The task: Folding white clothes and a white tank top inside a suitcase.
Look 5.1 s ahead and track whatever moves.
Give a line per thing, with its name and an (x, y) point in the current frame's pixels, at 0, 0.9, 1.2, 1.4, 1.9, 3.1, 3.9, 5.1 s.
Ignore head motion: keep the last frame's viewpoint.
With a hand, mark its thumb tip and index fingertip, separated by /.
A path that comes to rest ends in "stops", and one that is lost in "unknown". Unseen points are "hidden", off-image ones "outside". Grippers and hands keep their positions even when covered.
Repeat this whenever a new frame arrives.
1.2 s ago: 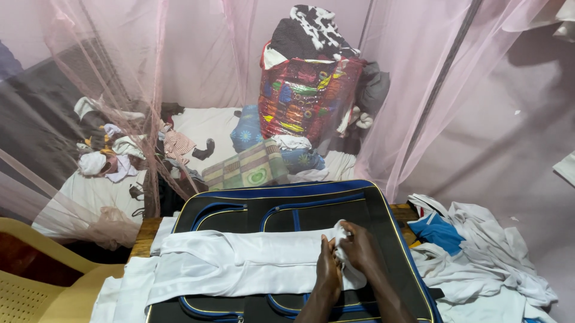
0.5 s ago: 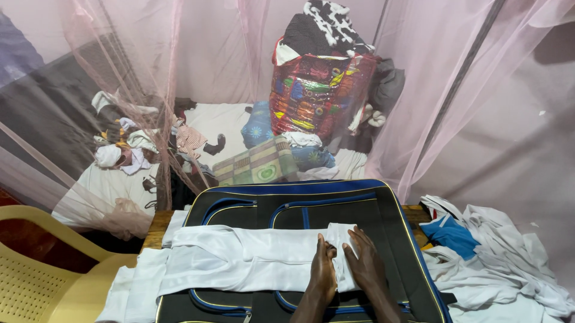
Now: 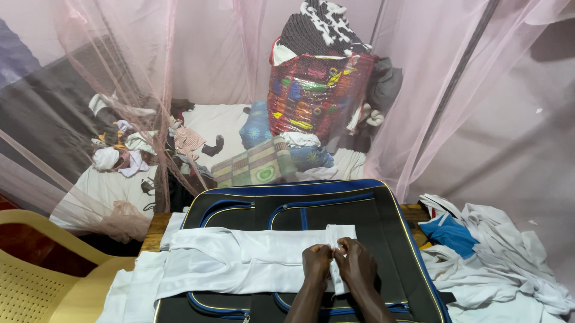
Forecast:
white tank top: (263, 260) (265, 258) (266, 261) (265, 261) (265, 261) (279, 259) (278, 258) (284, 257)
left hand: (329, 245)/(335, 250) (326, 235)/(328, 245) (339, 232)/(344, 245) (334, 233)/(337, 241) (329, 232)/(334, 242) (309, 232)/(340, 230) (312, 221)/(330, 233) (313, 225)/(332, 230)
right hand: (334, 250)/(341, 243) (350, 241)/(353, 239) (353, 247)/(362, 240) (348, 252)/(360, 247) (341, 254)/(352, 249) (340, 251)/(343, 241) (353, 242)/(359, 234) (341, 243)/(346, 234)

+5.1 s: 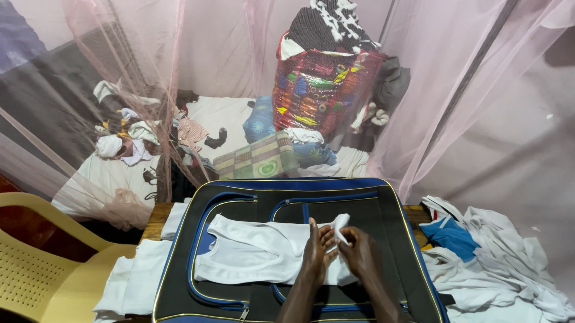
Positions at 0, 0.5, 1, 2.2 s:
left hand: (311, 222)/(329, 227) (294, 219)/(306, 225) (313, 221)/(317, 238) (298, 224)/(321, 224)
right hand: (338, 240)/(342, 232) (317, 245)/(319, 237) (335, 243)/(343, 236) (326, 244)/(329, 234)

